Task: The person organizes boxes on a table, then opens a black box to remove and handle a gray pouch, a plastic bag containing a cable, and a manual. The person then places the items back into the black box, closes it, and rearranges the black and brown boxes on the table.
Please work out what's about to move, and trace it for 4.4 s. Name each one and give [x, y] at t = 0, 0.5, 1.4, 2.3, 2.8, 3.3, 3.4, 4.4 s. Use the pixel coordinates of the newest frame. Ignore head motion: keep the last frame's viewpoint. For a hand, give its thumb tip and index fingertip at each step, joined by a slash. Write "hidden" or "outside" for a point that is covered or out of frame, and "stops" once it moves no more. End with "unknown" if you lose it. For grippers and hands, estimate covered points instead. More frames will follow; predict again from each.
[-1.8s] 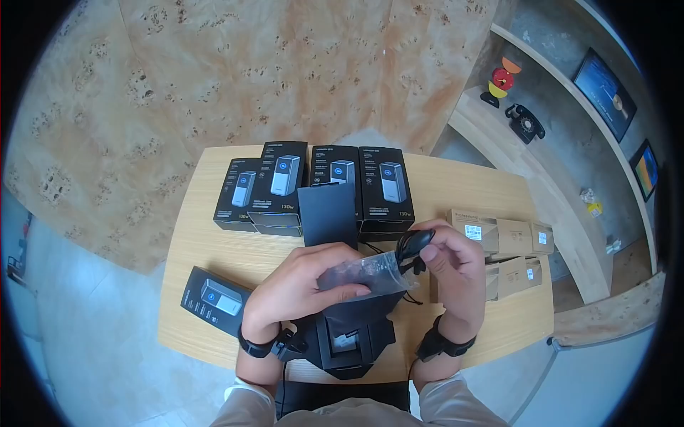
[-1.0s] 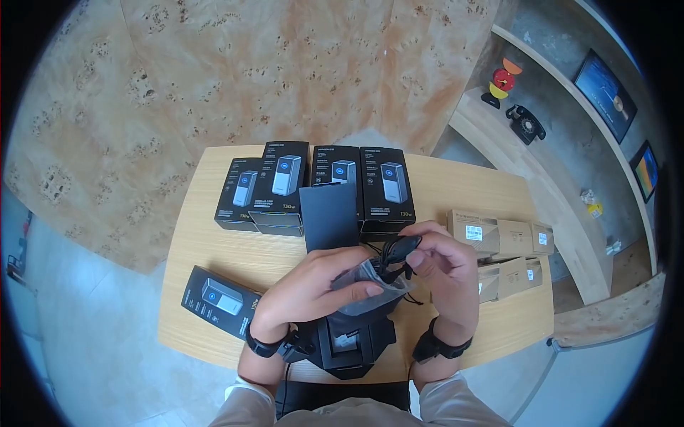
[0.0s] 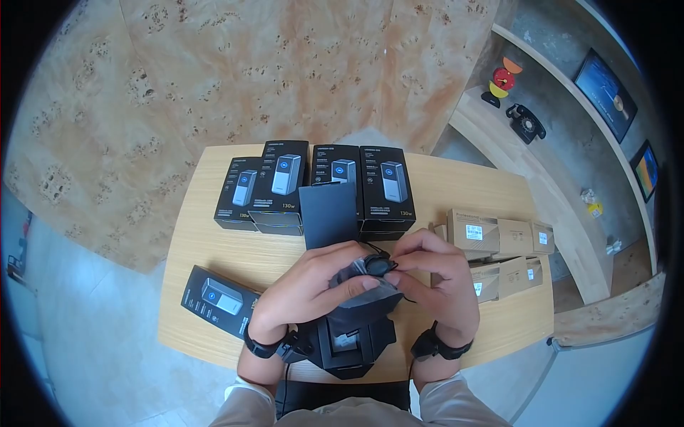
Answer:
small clear plastic bag: [362, 286] [360, 284] [368, 312] [411, 282] [411, 254] [397, 252] [401, 258] [477, 294]
left hand: [374, 286]/[376, 263] [373, 286]/[375, 266] [366, 306]/[372, 298] [396, 267]/[388, 264] [397, 249]/[391, 242] [388, 258]/[386, 249] [392, 261]/[390, 253] [450, 283]/[443, 268]
right hand: [389, 278]/[391, 266] [387, 279]/[387, 255] [399, 312]/[400, 296] [438, 279]/[441, 270] [436, 249]/[437, 245] [413, 261]/[416, 251] [418, 262]/[421, 253] [482, 289]/[483, 282]

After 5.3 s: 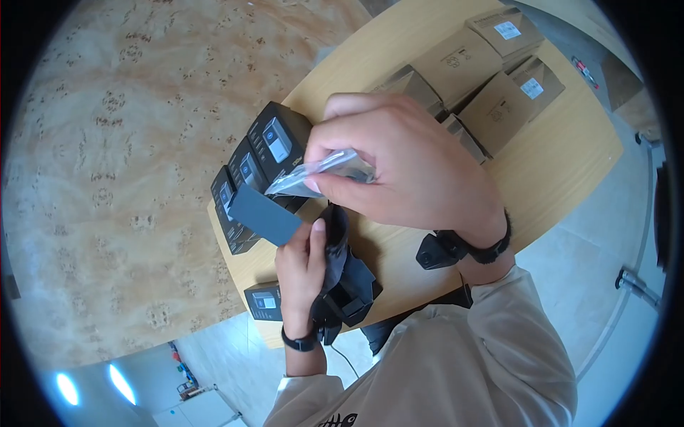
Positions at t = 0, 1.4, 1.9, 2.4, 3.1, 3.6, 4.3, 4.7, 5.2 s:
small clear plastic bag: [321, 175] [262, 258] [267, 263] [287, 260] hidden hidden hidden hidden hidden
gray drawstring pouch: [335, 246] hidden [309, 275] [312, 276] [292, 270] [296, 308] [358, 318] [328, 266] [317, 270]
left hand: [322, 224]/[321, 235] [294, 274]/[277, 277] [296, 276]/[283, 279] [292, 282]/[282, 288] [282, 292]/[270, 297] [279, 302]/[243, 281] [358, 341]/[348, 307] [320, 294]/[305, 282] [320, 320]/[299, 304]
right hand: [328, 181]/[325, 167] [270, 276]/[279, 258] [275, 271]/[284, 264] [293, 258]/[305, 253] [277, 296]/[307, 276] [280, 334]/[288, 312] [304, 381]/[314, 359] [339, 261]/[329, 235] [342, 308]/[332, 297]

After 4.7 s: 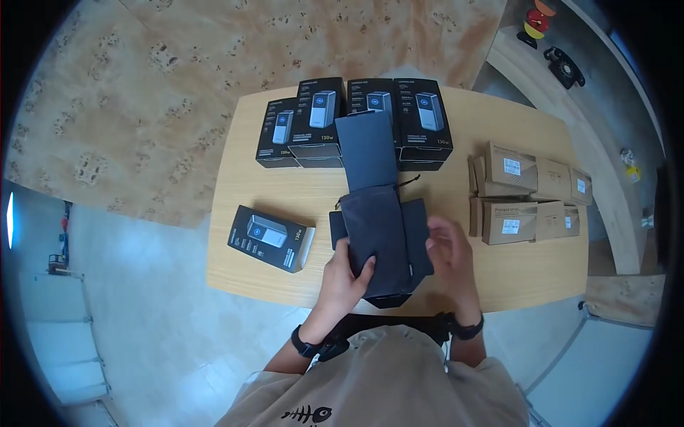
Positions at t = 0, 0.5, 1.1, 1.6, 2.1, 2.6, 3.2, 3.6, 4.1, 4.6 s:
gray drawstring pouch: [375, 239] [374, 237] [375, 233] [377, 233] [373, 233] [377, 231] [385, 234] [390, 227] [385, 228] [384, 237]
left hand: [371, 262]/[355, 241] [365, 288]/[363, 261] [378, 293]/[384, 272] [380, 287]/[380, 276] [381, 293]/[384, 276] [382, 296]/[382, 279] [373, 249]/[364, 213] [387, 269]/[381, 230] [384, 276]/[383, 243] [380, 273]/[381, 240]
right hand: [430, 242]/[437, 216] [397, 285]/[396, 270] [396, 285]/[393, 272] [395, 292]/[396, 274] [391, 290]/[392, 274] [392, 298]/[391, 278] [392, 293]/[393, 284] [404, 271]/[403, 259] [401, 246]/[391, 221] [390, 251]/[386, 236]

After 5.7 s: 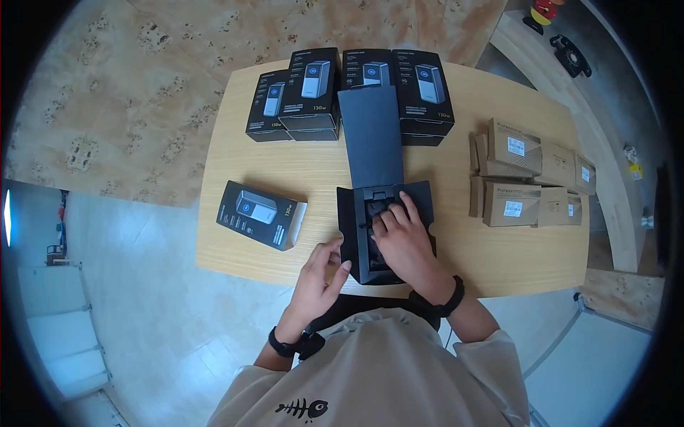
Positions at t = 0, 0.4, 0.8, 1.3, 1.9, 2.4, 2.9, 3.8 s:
left hand: [347, 265]/[341, 240] [353, 266]/[346, 240] [365, 268]/[354, 235] [377, 277]/[373, 240] [377, 274]/[374, 242] [378, 274]/[380, 242] [378, 272]/[388, 247] [374, 280]/[377, 252]
right hand: [379, 236]/[381, 223] [377, 255]/[378, 230] [380, 251]/[379, 230] [435, 256]/[434, 236] [408, 264]/[414, 238] [401, 264]/[399, 244] [406, 247]/[405, 230] [404, 288]/[413, 248]

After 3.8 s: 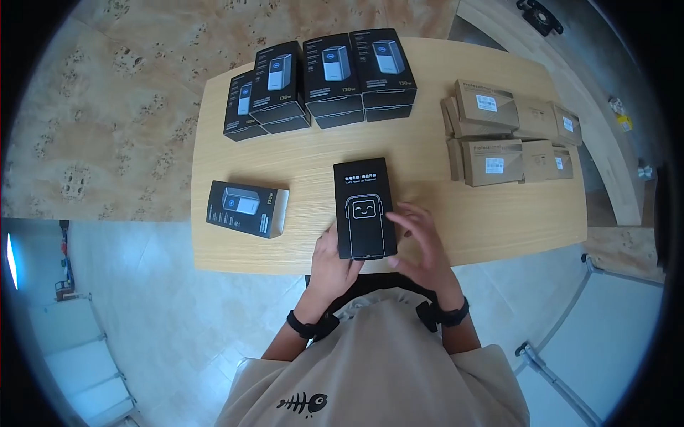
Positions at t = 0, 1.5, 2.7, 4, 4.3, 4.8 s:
black inner box with hinged lid: [364, 209] [375, 209] [354, 215] [348, 226] [359, 229] [352, 226]
black printed product box: [246, 208] [246, 208] [246, 208] [288, 212] [303, 209] [308, 209]
left hand: [362, 255]/[360, 227] [355, 253]/[325, 206] [209, 210]/[196, 203] [256, 208]/[243, 196] [270, 208]/[255, 192] [277, 208]/[261, 193]
right hand: [389, 256]/[392, 214] [384, 249]/[399, 216] [343, 243]/[327, 215] [330, 218]/[320, 191] [350, 212]/[352, 172] [335, 206]/[338, 173]

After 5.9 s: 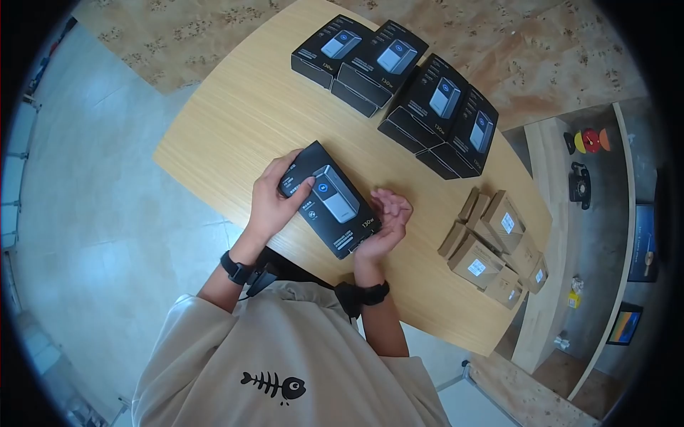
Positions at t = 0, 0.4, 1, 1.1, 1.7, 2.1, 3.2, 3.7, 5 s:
black printed product box: [330, 199] [331, 199] [328, 202] [328, 201] [324, 199] [285, 202] [245, 55] [265, 30] [258, 33]
black printed product box: [331, 49] [331, 49] [331, 49] [331, 49] [331, 49] [331, 49] [331, 49] [331, 49] [292, 137]
left hand: [311, 180]/[302, 151] [312, 180]/[304, 150] [310, 181]/[298, 153] [310, 182]/[299, 154] [296, 171]/[279, 140] [291, 260]/[301, 216] [266, 83]/[264, 45] [279, 60]/[287, 23] [291, 213]/[287, 163]
right hand: [403, 211]/[392, 197] [396, 212]/[379, 198] [396, 207]/[373, 204] [397, 207]/[374, 204] [394, 214]/[374, 208] [339, 238]/[335, 235] stops

